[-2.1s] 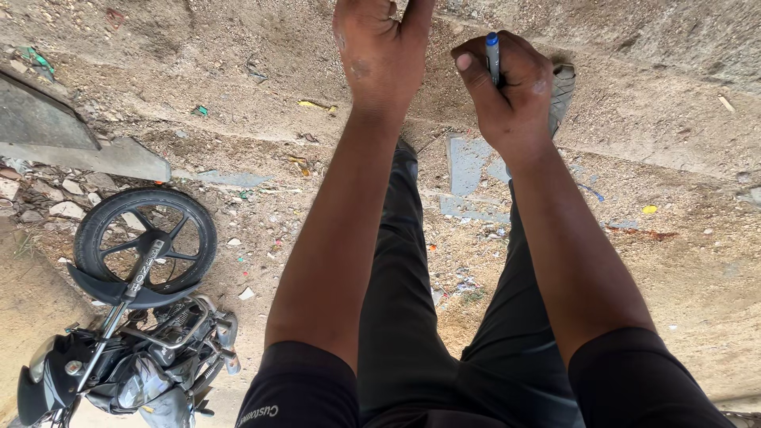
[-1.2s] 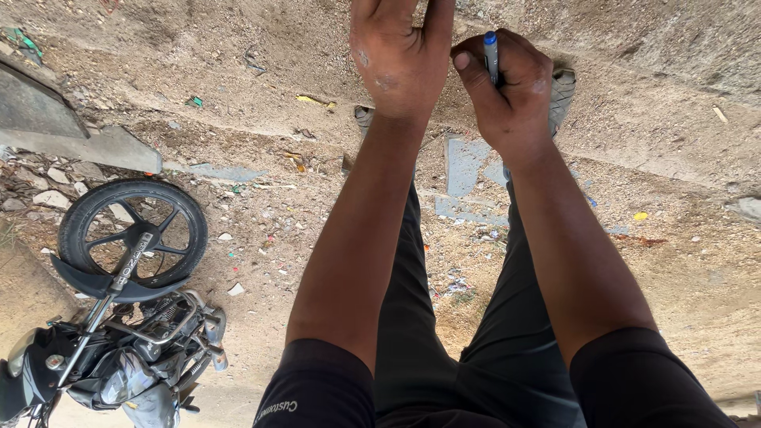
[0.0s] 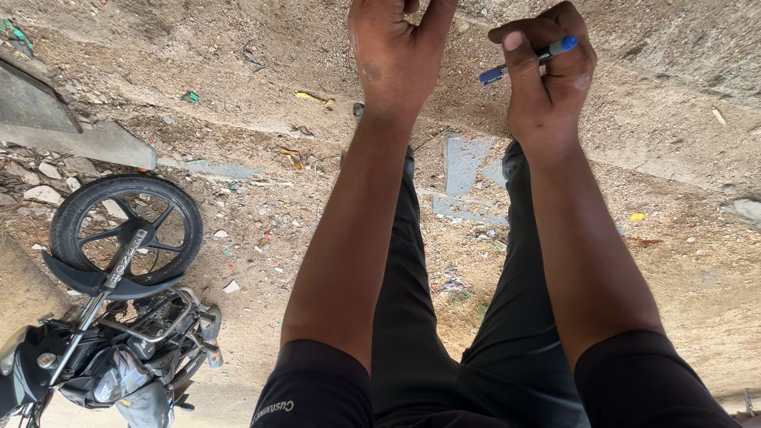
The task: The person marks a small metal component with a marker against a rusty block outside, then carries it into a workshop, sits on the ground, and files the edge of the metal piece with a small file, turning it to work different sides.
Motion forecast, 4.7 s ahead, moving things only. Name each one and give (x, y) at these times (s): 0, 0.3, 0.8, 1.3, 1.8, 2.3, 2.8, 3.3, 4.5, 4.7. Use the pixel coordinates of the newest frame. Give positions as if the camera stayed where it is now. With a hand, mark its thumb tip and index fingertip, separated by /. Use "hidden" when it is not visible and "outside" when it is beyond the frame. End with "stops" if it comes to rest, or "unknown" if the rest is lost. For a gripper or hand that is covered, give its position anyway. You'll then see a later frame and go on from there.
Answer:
grey marker pen with blue end: (537, 57) (533, 58) (535, 56) (548, 39) (538, 64) (648, 38) (584, 54) (576, 31) (562, 17) (555, 19)
blue marker cap: (490, 76) (486, 81) (484, 80) (476, 56) (457, 70) (383, 55) (417, 6) (423, 7) (415, 10) (412, 9)
left hand: outside/(429, 10) outside outside/(428, 9) (435, 14)/outside (469, 71)/(470, 71) (413, 61)/(408, 54) (401, 14)/outside (420, 11)/outside outside outside
right hand: (510, 35)/(498, 38) (506, 38)/(493, 42) (523, 31)/(503, 36) (574, 19)/(535, 39) (514, 46)/(513, 43) outside (535, 35)/(557, 17) (523, 16)/outside (522, 5)/outside (514, 5)/outside

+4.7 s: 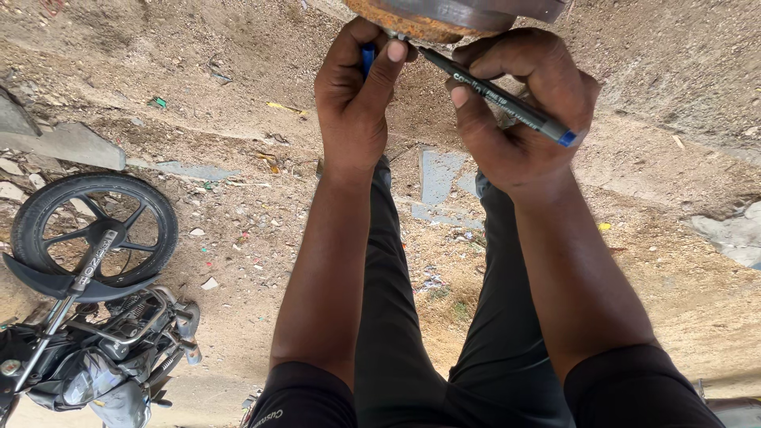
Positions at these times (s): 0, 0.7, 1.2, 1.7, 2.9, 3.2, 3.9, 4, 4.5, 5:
grey marker pen with blue end: (498, 96) (482, 92) (489, 92) (488, 89) (490, 89) (491, 90) (496, 89) (497, 89) (501, 87) (519, 101)
left hand: (396, 49)/(397, 35) (403, 55)/(401, 47) (407, 55)/(401, 54) (409, 57)/(403, 44) (409, 56)/(405, 43) (409, 56)/(405, 41) (409, 56)/(404, 34) (410, 57)/(404, 34) (410, 55)/(406, 35) (405, 57)/(402, 50)
right hand: (460, 77)/(485, 68) (452, 85)/(471, 68) (451, 83)/(476, 68) (453, 82)/(475, 66) (456, 83)/(477, 66) (455, 81)/(475, 68) (461, 83)/(484, 66) (462, 82)/(484, 66) (466, 79)/(487, 64) (477, 87)/(499, 72)

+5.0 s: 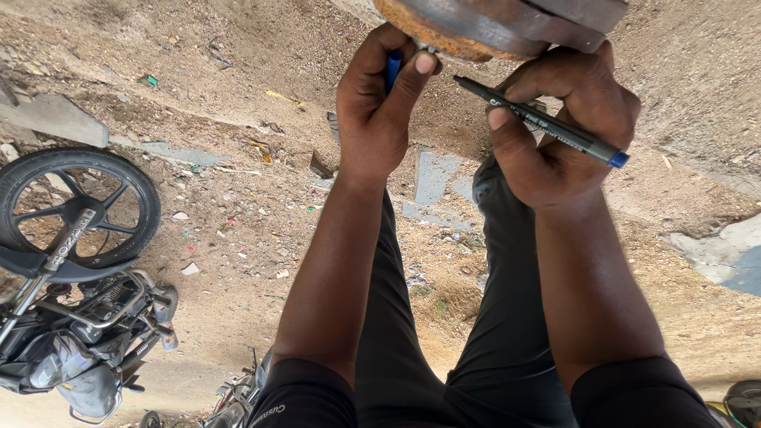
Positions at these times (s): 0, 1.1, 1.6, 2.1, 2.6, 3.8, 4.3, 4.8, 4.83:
grey marker pen with blue end: (541, 120) (505, 122) (502, 114) (508, 112) (514, 114) stops
left hand: (427, 64)/(425, 56) (419, 64)/(420, 51) (426, 66)/(426, 53) (432, 66)/(429, 46) (434, 68)/(429, 44) (436, 68)/(430, 39) (436, 69)/(431, 44) stops
right hand: (500, 102)/(523, 89) (466, 107)/(493, 92) (469, 104)/(491, 90) (469, 98)/(494, 84) (474, 100)/(500, 88) (485, 101)/(504, 87) stops

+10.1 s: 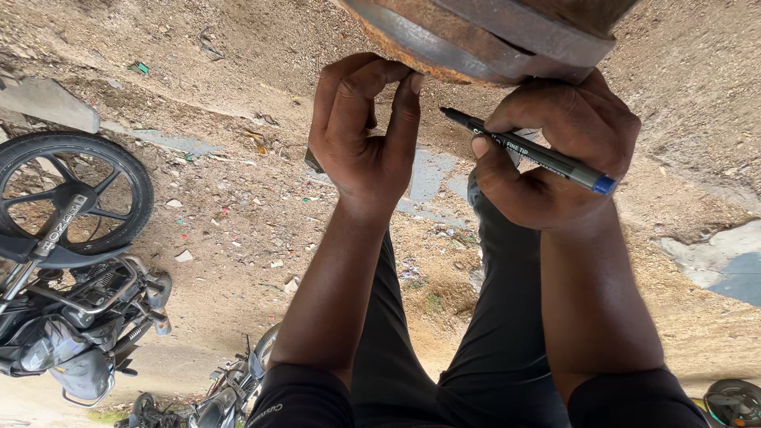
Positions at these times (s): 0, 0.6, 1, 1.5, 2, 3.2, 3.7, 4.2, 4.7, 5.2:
grey marker pen with blue end: (527, 149) (527, 148) (527, 149) (527, 148) (533, 140) (546, 155) (514, 130) (518, 128) (520, 127) (526, 129)
blue marker cap: hidden hidden hidden hidden (373, 82) (384, 96) (392, 97) stops
left hand: (416, 77)/(404, 73) (418, 77)/(404, 73) (413, 73)/(400, 74) (413, 70)/(397, 72) (412, 70)/(403, 63) (423, 77)/(412, 70) (431, 79)/(418, 66) stops
right hand: (483, 134)/(502, 118) (480, 131)/(500, 118) (480, 130)/(498, 117) (478, 132)/(500, 117) (488, 125)/(508, 115) (485, 127)/(523, 114) (479, 122)/(500, 102) (483, 120)/(503, 102) (485, 121)/(503, 104) (488, 121)/(509, 105)

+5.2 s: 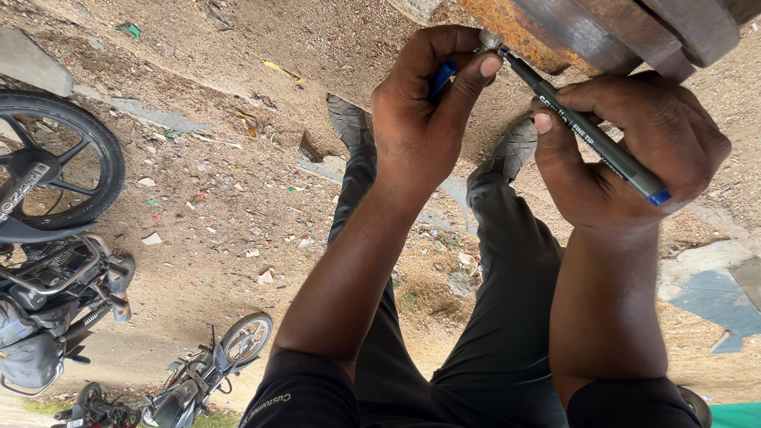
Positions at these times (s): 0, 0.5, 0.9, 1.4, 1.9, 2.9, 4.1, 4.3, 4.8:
grey marker pen with blue end: (585, 126) (589, 125) (593, 125) (590, 123) (623, 140) (546, 177) (584, 130) (583, 126) (504, 261)
blue marker cap: (441, 80) (443, 80) (445, 79) (444, 79) (422, 81) (470, 171) (544, 160) (542, 160) hidden
small threaded metal bolt: (490, 43) (491, 42) (493, 40) (493, 40) (488, 46) (488, 46) (480, 38) (477, 35) (450, 293)
left hand: (488, 66)/(476, 53) (489, 67)/(477, 54) (494, 65)/(478, 54) (493, 65)/(479, 52) (461, 72)/(441, 42) (480, 174)/(482, 110) (487, 43)/(476, 35) (481, 46)/(473, 39) (436, 303)/(443, 304)
right hand: (545, 114)/(572, 100) (554, 117)/(580, 99) (550, 116)/(581, 95) (549, 110)/(579, 99) (568, 125)/(608, 108) (501, 176)/(505, 159) (575, 122)/(554, 119) (575, 119)/(553, 116) (465, 272)/(463, 266)

